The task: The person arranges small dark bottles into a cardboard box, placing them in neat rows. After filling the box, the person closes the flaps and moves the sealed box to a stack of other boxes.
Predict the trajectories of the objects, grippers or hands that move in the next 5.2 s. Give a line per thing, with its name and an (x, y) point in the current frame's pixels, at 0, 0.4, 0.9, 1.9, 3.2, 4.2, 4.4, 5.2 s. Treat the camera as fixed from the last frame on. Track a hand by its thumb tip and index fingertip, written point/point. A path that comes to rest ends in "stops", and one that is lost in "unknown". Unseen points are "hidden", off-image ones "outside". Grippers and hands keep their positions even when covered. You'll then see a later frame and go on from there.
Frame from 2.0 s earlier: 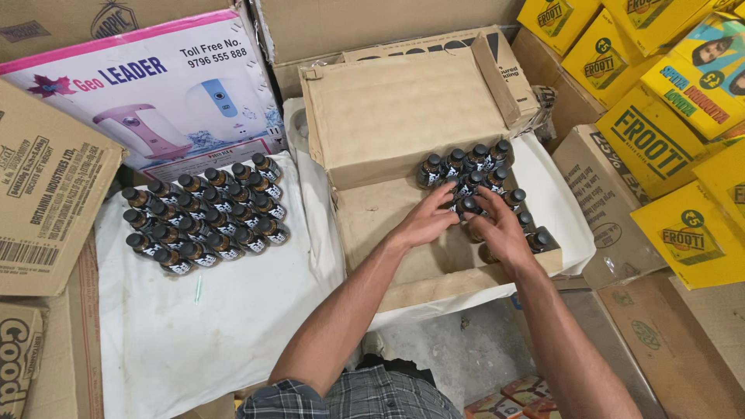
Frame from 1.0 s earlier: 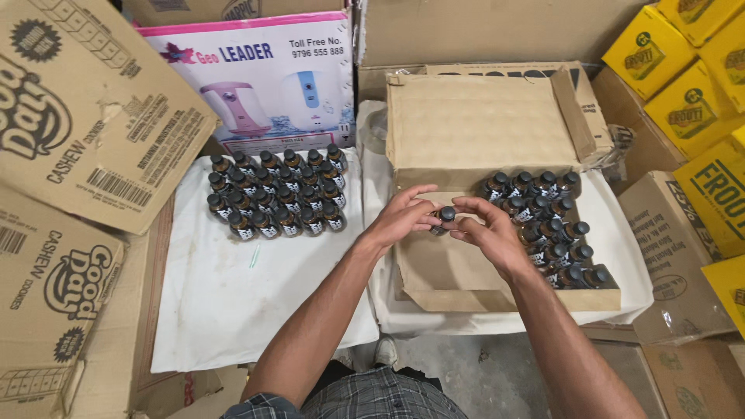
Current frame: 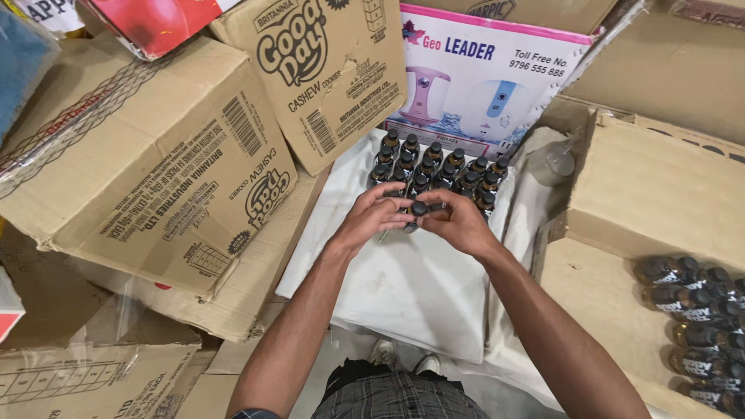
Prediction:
small dark bottle with black cap: (414, 216) (383, 197) (373, 194) stops
small dark bottle with black cap: (678, 299) (678, 299) (678, 299) (678, 299) (678, 299) (667, 297) (670, 297) (589, 261)
left hand: (398, 205)/(404, 186) (363, 189)/(369, 171) (356, 185)/(361, 174) (364, 185)/(368, 167) (535, 269)/(563, 239) (685, 315)/(682, 275) (711, 300)/(686, 272) (589, 246)/(583, 227)
right hand: (421, 224)/(419, 198) (385, 195)/(376, 177) (376, 189)/(366, 174) (388, 185)/(382, 169) (615, 303)/(634, 275) (711, 316)/(729, 287) (718, 317)/(730, 286) (620, 269)/(651, 234)

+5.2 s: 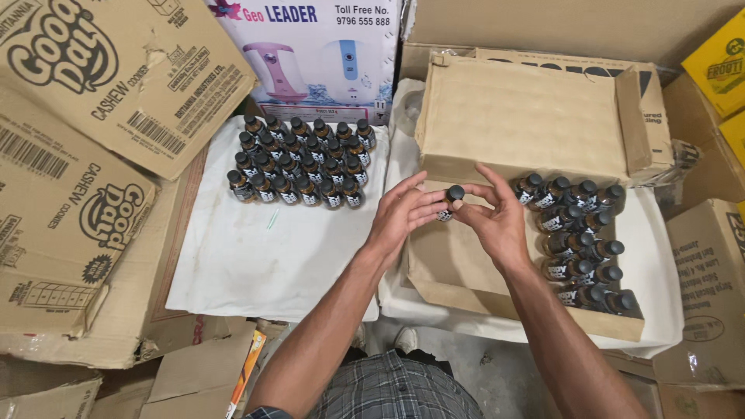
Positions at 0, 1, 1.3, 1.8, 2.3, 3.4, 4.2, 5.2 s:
small dark bottle with black cap: (449, 203) (351, 214) stops
small dark bottle with black cap: (526, 189) (526, 189) (526, 189) (526, 189) (526, 189) (529, 190) (505, 211) (361, 189)
left hand: (422, 191)/(426, 173) (326, 206)/(331, 198) (326, 209)/(330, 201) (336, 196)/(342, 177) (408, 209)/(419, 173) (534, 185)/(528, 170) (509, 210)/(513, 194) (362, 182)/(359, 169)
right hand: (457, 206)/(479, 166) (361, 214)/(361, 185) (359, 215)/(355, 187) (373, 203)/(375, 175) (451, 206)/(461, 182) (550, 187)/(561, 169) (519, 215)/(522, 191) (362, 190)/(359, 170)

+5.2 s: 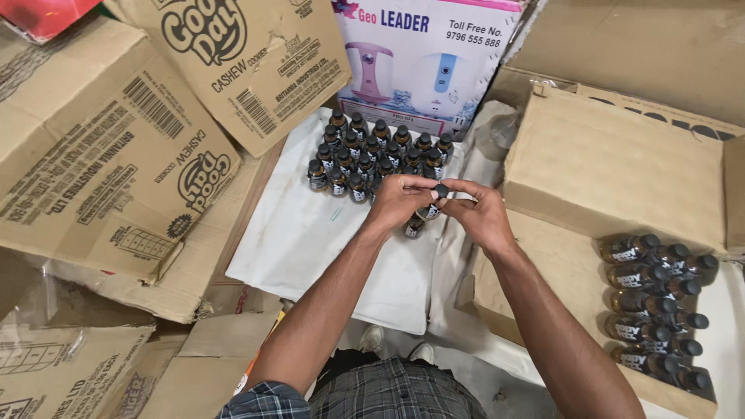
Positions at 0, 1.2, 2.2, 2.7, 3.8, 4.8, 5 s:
small dark bottle with black cap: (434, 201) (391, 219) stops
small dark bottle with black cap: (638, 332) (638, 332) (638, 332) (638, 332) (638, 332) (628, 315) (606, 294)
left hand: (437, 196)/(435, 182) (391, 214)/(392, 203) (414, 198)/(427, 180) (490, 239)/(509, 212) (639, 329)/(656, 306) (624, 319)/(642, 294) (597, 297)/(614, 263)
right hand: (440, 204)/(441, 183) (394, 220)/(392, 201) (443, 212)/(446, 187) (530, 261)/(540, 232) (683, 346)/(687, 321) (636, 323)/(641, 299) (616, 302)/(621, 277)

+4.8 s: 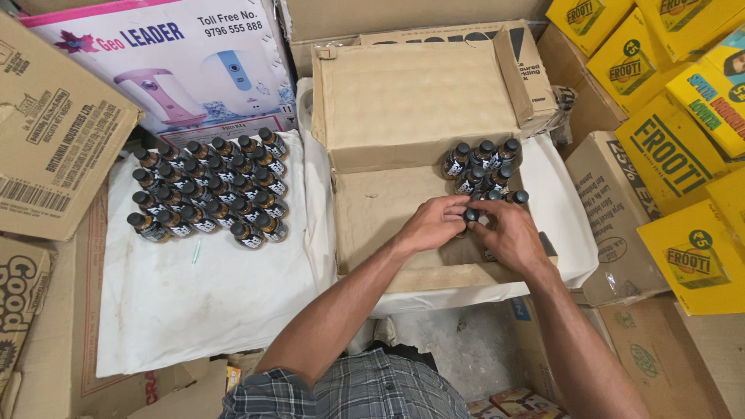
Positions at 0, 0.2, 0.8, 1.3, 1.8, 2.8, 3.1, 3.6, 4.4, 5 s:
small dark bottle with black cap: (467, 221) (442, 213) (331, 208) (218, 238) (198, 243) (220, 242) stops
left hand: (461, 227)/(471, 198) (430, 220)/(436, 184) (310, 209)/(306, 172) (188, 245)/(182, 209) (171, 262)/(168, 233) (205, 251)/(205, 232) (190, 255)/(177, 224) (204, 263)/(203, 212) (380, 230)/(400, 189) (474, 249)/(485, 212)
right hand: (470, 225)/(467, 203) (447, 217)/(443, 193) (334, 211)/(321, 189) (220, 236)/(204, 216) (204, 242)/(187, 230) (221, 234)/(204, 228) (212, 227)/(199, 206) (276, 226)/(270, 195) (467, 230)/(470, 199) (523, 258)/(528, 234)

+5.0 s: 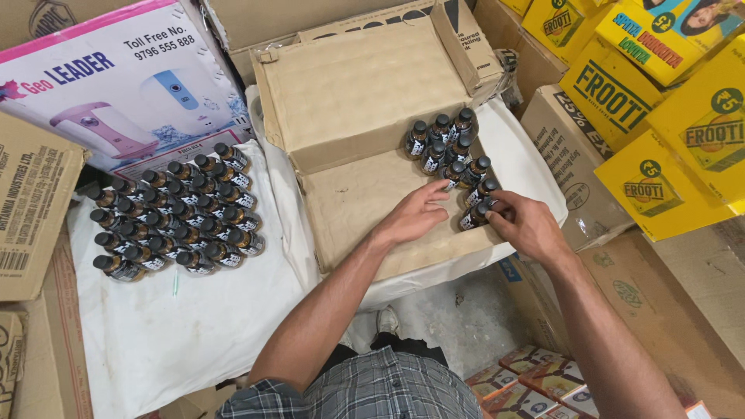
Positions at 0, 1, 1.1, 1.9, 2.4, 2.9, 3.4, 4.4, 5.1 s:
small dark bottle with black cap: (476, 215) (443, 202) (429, 198) (242, 215) (130, 264) (147, 278) (168, 276) hidden (169, 274)
left hand: (442, 218)/(447, 181) (427, 206)/(433, 173) (411, 204)/(419, 171) (231, 225)/(227, 188) (108, 275)/(99, 242) (132, 288)/(124, 264) (170, 284)/(158, 260) (161, 281)/(140, 227) (315, 221)/(319, 171)
right hand: (490, 218)/(491, 194) (450, 203)/(452, 183) (436, 202)/(435, 180) (244, 214)/(235, 194) (132, 259)/(112, 243) (151, 277)/(141, 269) (169, 278)/(163, 269) (213, 243)/(200, 207) (385, 196)/(382, 160)

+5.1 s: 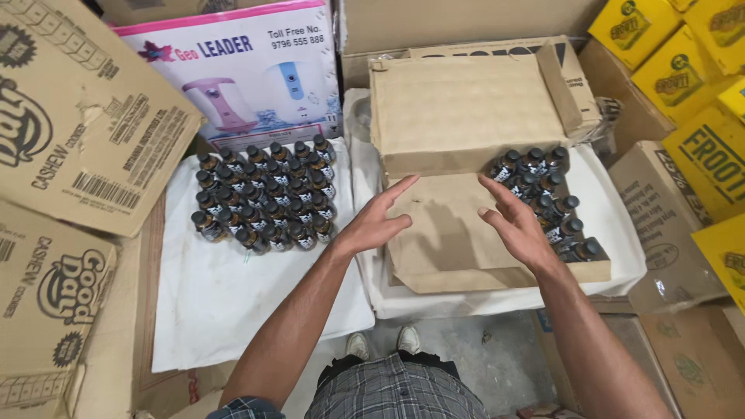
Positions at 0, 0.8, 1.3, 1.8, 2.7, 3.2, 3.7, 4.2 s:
small dark bottle with black cap: (565, 230) (565, 230) (552, 239) (537, 224) (374, 192) (253, 223) (218, 245) (234, 251)
left hand: (407, 221)/(418, 175) (528, 233)/(549, 202) (550, 258)/(561, 226) (532, 243)/(543, 204) (358, 228)/(356, 178) (224, 260)/(217, 218) (189, 273)/(183, 245) (210, 269)/(207, 247)
right hand: (481, 211)/(481, 177) (594, 241)/(594, 209) (570, 242)/(568, 219) (556, 227)/(555, 205) (380, 194)/(370, 171) (247, 226)/(227, 206) (206, 248)/(189, 233) (224, 251)/(209, 241)

